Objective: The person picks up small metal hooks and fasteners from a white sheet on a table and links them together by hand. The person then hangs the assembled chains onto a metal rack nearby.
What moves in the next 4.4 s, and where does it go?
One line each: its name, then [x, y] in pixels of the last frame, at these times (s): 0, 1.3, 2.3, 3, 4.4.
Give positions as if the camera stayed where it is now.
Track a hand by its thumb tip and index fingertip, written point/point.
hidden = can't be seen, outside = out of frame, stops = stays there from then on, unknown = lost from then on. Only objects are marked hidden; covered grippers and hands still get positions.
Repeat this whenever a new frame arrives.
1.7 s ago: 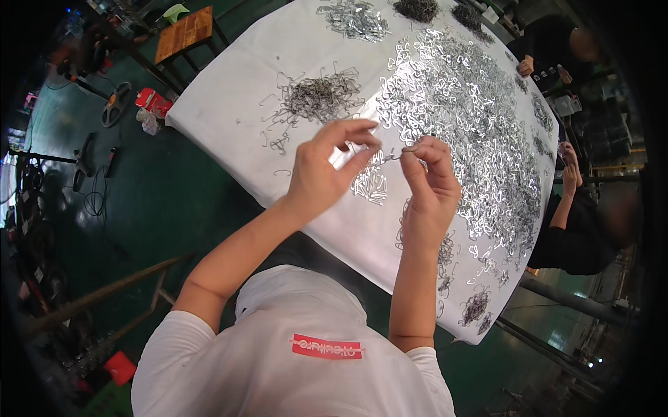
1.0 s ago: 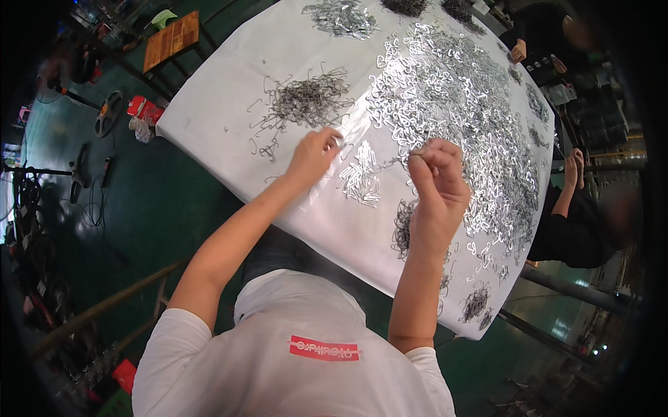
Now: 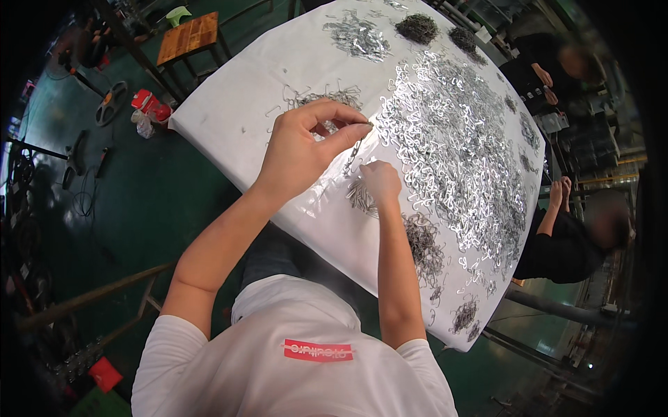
chain of linked metal hooks and clips: [353, 156] [425, 179] [415, 167] [388, 167] [164, 249]
left hand: [363, 132]/[362, 125] [366, 149]/[371, 137] [352, 146]/[348, 140] [407, 123]/[406, 108] [165, 220]/[163, 206]
right hand: [363, 170]/[367, 172] [434, 176]/[445, 172] [426, 163]/[429, 159] [399, 154]/[402, 150] [285, 116]/[288, 113]

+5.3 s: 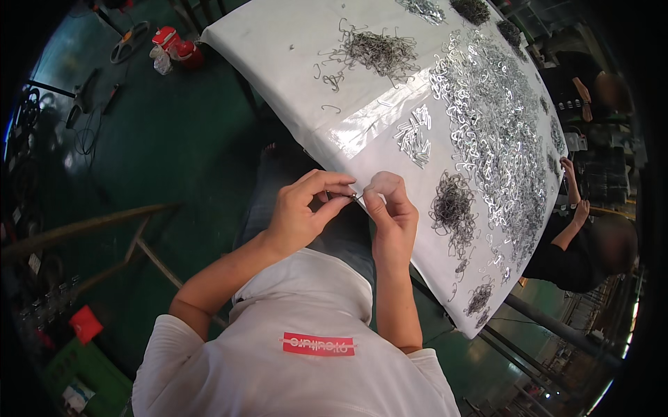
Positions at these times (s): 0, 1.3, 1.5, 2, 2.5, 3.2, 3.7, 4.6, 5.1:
chain of linked metal hooks and clips: [353, 196] [336, 193] [338, 188] [329, 184] hidden hidden hidden [364, 214] [360, 216]
left hand: [345, 198]/[351, 178] [343, 175]/[343, 168] [338, 182]/[338, 173] [328, 189]/[329, 179] [347, 191]/[347, 183] [350, 207]/[351, 198] [350, 203]/[351, 195] [358, 216]/[365, 200] [394, 133]/[390, 127]
right hand: [366, 195]/[368, 192] [342, 197]/[346, 194] [336, 193]/[343, 189] [347, 84]/[346, 81] [357, 63]/[359, 61] [337, 55]/[334, 53] [364, 101]/[363, 101] [379, 210]/[380, 207] [371, 224]/[372, 222]

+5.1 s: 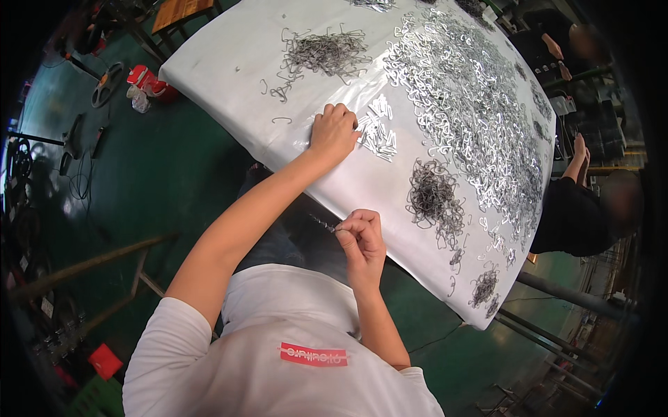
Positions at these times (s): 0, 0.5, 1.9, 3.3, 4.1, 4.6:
chain of linked metal hooks and clips: [325, 224] [328, 224] [298, 211] [328, 218] [322, 217] [317, 201]
left hand: [357, 131]/[352, 126] [335, 186]/[336, 180] [308, 215]/[305, 208] [360, 119]/[361, 114] [337, 180]/[342, 167] [308, 203]/[310, 192]
right hand: [338, 230]/[338, 228] [334, 224]/[335, 221] [318, 86]/[316, 91] [339, 223]/[341, 220] [335, 218]/[337, 217] [315, 210]/[317, 208]

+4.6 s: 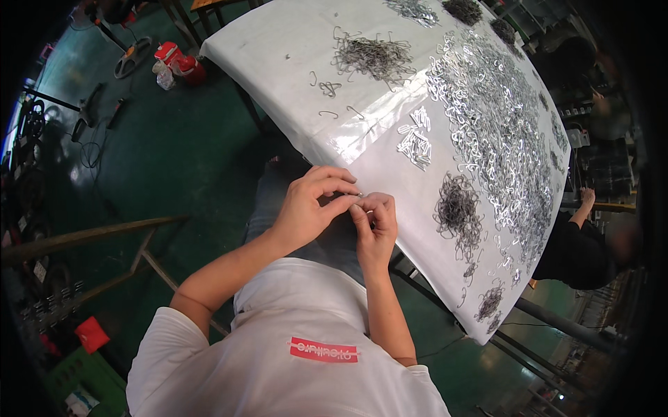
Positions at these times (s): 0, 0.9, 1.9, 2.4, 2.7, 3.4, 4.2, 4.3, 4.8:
chain of linked metal hooks and clips: [357, 198] [352, 208] [372, 213] [371, 220] [359, 217] [342, 204] [345, 197] [347, 199] [349, 204]
dark wire hook: [354, 112] [374, 165] [396, 209] hidden hidden hidden hidden hidden hidden
silver metal clip: hidden hidden hidden hidden [372, 168] [351, 194] hidden hidden hidden
left hand: [350, 198]/[354, 188] [347, 211]/[352, 203] [379, 153]/[382, 143] [397, 137]/[392, 133] [372, 171]/[366, 168] [351, 185]/[352, 181] [343, 204]/[348, 193] [343, 205]/[349, 195] [344, 210]/[351, 200]
right hand: [353, 207]/[354, 205] [378, 172]/[376, 172] [385, 218]/[388, 218] [378, 222]/[382, 221] [370, 215]/[374, 214] [353, 205]/[357, 202] [342, 124]/[346, 110] [332, 112]/[333, 98] [364, 106]/[367, 103]

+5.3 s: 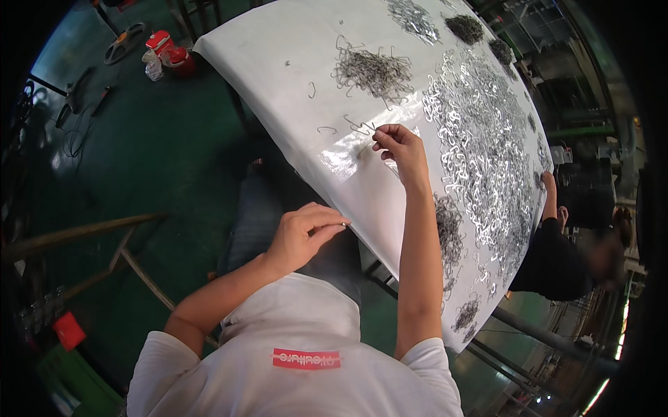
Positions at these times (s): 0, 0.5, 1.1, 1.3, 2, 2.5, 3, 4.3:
chain of linked metal hooks and clips: [344, 225] [351, 229] [354, 234] [352, 233] [356, 231] [350, 233] [345, 232] [339, 224]
dark wire hook: [367, 127] [375, 143] [384, 162] [387, 210] [364, 230] [365, 237] hidden hidden
left hand: [337, 227]/[346, 220] [343, 232]/[353, 225] [348, 237]/[358, 228] [346, 236]/[354, 227] [351, 230]/[357, 216] [387, 162]/[386, 155] [362, 214]/[361, 208] [345, 227]/[349, 220]
right hand: [377, 134]/[376, 134] [376, 158]/[377, 155] [385, 170]/[385, 170] [382, 218]/[379, 217] [367, 231]/[371, 230] [358, 242]/[363, 241] [354, 237]/[359, 236] [386, 188]/[380, 189]

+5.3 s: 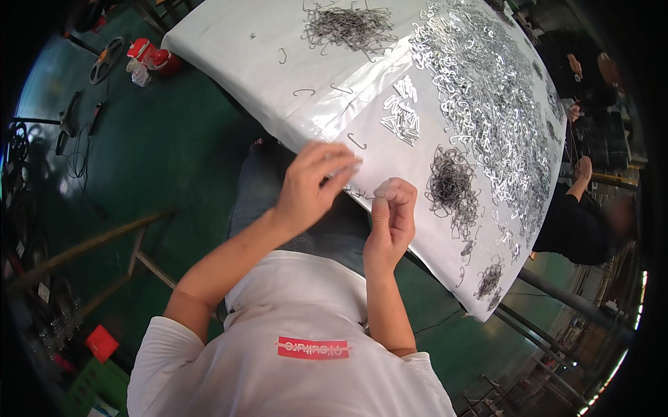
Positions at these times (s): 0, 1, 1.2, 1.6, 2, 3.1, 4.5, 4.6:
chain of linked metal hooks and clips: [357, 194] [352, 193] [350, 193] [337, 183] [328, 179] hidden hidden hidden
left hand: [350, 169]/[355, 161] [350, 185]/[352, 177] [345, 187]/[346, 178] [329, 189]/[333, 179] [319, 186]/[325, 175] [277, 195]/[267, 182] [197, 416]/[183, 405] [196, 416]/[182, 405]
right hand: [374, 196]/[378, 194] [352, 198]/[356, 195] [348, 198]/[352, 196] [355, 177]/[358, 172] [350, 135]/[355, 135] [225, 97]/[223, 92] unknown

